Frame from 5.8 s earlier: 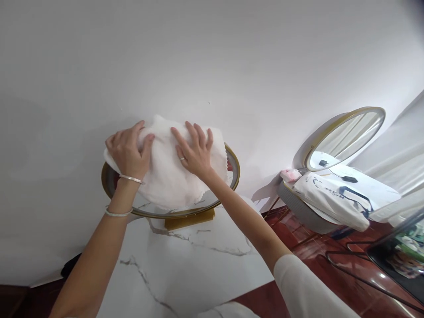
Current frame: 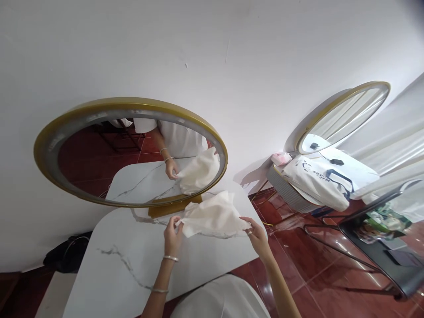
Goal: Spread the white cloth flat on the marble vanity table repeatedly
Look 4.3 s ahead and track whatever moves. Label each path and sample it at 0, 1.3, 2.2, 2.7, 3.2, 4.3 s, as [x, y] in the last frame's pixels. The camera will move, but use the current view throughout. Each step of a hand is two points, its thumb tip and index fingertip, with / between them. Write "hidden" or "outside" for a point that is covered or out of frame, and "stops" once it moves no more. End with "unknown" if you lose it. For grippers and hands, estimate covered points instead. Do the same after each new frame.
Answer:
white cloth with scalloped edges: [213, 217] [200, 247] [217, 227] [282, 281] [241, 245] [225, 218]
left hand: [182, 221]/[182, 220] [161, 271]/[162, 274] [169, 248]/[165, 250] [203, 306]/[193, 312] [197, 223]/[201, 222] [213, 192]/[204, 190]
right hand: [241, 228]/[238, 220] [225, 235]/[228, 234] [257, 206]/[259, 202] [335, 245]/[334, 232] [255, 202]/[252, 202] [221, 190]/[222, 182]

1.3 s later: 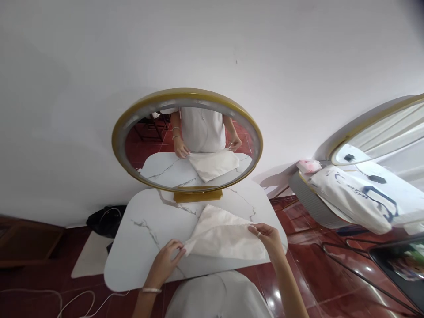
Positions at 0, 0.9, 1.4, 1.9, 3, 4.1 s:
white cloth with scalloped edges: [222, 235] [245, 218] [319, 279] [261, 242] [243, 215] [246, 203]
left hand: [185, 248]/[185, 252] [201, 227]/[195, 229] [241, 280]/[229, 283] [219, 213]/[223, 213] [232, 188]/[223, 185] [243, 191]/[238, 183]
right hand: [249, 228]/[250, 228] [288, 206]/[290, 203] [382, 259]/[381, 245] [279, 203]/[276, 203] [240, 187]/[242, 180] [248, 187]/[250, 181]

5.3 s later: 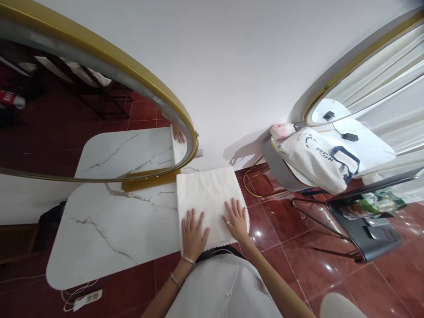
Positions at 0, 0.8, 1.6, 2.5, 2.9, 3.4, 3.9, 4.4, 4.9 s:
white cloth with scalloped edges: [211, 208] [209, 211] [153, 223] [142, 227] [153, 225] [143, 232] [109, 242] [114, 215] [105, 220]
left hand: [207, 226]/[204, 212] [200, 194]/[195, 183] [147, 204]/[134, 194] [130, 218]/[124, 207] [155, 240]/[142, 226] [139, 249]/[131, 233] [102, 229]/[102, 218] [107, 194]/[102, 184] [91, 224]/[87, 212]
right hand: [225, 213]/[225, 202] [217, 197]/[220, 184] [148, 203]/[148, 188] [139, 210]/[139, 195] [151, 206]/[152, 192] [142, 211]/[140, 197] [123, 212]/[124, 199] [115, 192]/[122, 180] [106, 203]/[105, 191]

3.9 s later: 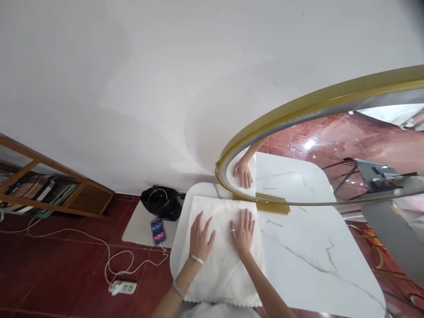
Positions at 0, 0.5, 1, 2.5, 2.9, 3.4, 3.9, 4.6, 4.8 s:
white cloth with scalloped edges: [222, 250] [215, 220] [212, 222] [212, 249] [234, 258] [274, 264] [293, 281] [421, 147] [395, 146]
left hand: [212, 232]/[212, 220] [213, 196]/[209, 185] [199, 221]/[198, 207] [191, 256]/[188, 239] [212, 263]/[209, 246] [251, 254]/[250, 237] [278, 261]/[304, 250] [339, 76]/[337, 65] [379, 107]/outside
right hand: [231, 222]/[240, 210] [218, 196]/[223, 187] [211, 204]/[212, 193] [196, 271]/[192, 248] [219, 279]/[213, 258] [259, 272]/[255, 254] [272, 275]/[268, 260] outside [398, 108]/outside

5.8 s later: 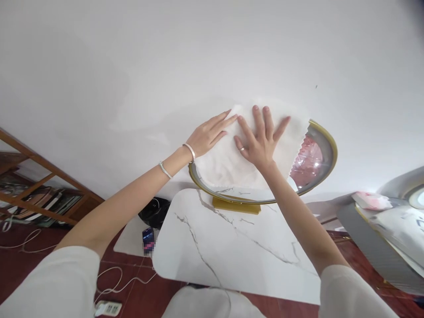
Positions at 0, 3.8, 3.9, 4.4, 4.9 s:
white cloth with scalloped edges: [252, 148] [299, 167] [299, 183] [271, 230] [272, 243]
left hand: [229, 134]/[238, 117] [303, 174]/[312, 167] [298, 189]/[309, 183] [255, 255]/[268, 248] [229, 242]/[240, 233]
right hand: [235, 138]/[240, 117] [296, 174]/[302, 168] [296, 187]/[299, 180] [289, 247]/[282, 241] [313, 271]/[306, 270]

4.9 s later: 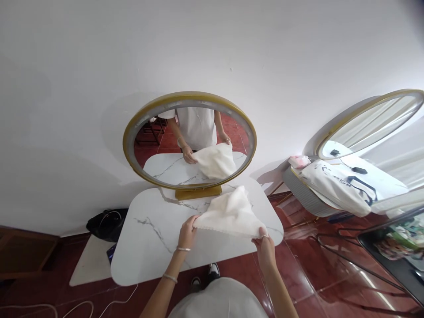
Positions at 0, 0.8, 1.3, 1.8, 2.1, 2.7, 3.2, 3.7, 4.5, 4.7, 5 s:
white cloth with scalloped edges: [229, 216] [259, 259] [251, 224] [247, 221] [242, 208] [247, 216] [242, 198] [241, 209] [236, 222] [235, 221] [220, 228]
left hand: [193, 229]/[202, 217] [218, 242]/[220, 239] [219, 195]/[221, 197] [231, 202]/[226, 193] [229, 187]/[223, 183] [234, 202]/[231, 192] [238, 199]/[234, 191] [236, 216]/[232, 204] [224, 224]/[221, 213] [223, 207]/[220, 195] [206, 214]/[200, 201]
right hand: [258, 227]/[256, 228] [306, 235]/[305, 235] [262, 189]/[263, 190] [243, 203]/[241, 194] [237, 190]/[237, 181] [240, 202]/[239, 190] [248, 194]/[245, 187] [250, 210]/[248, 199] [241, 220]/[241, 208] [235, 203]/[238, 193] [217, 210]/[219, 197]

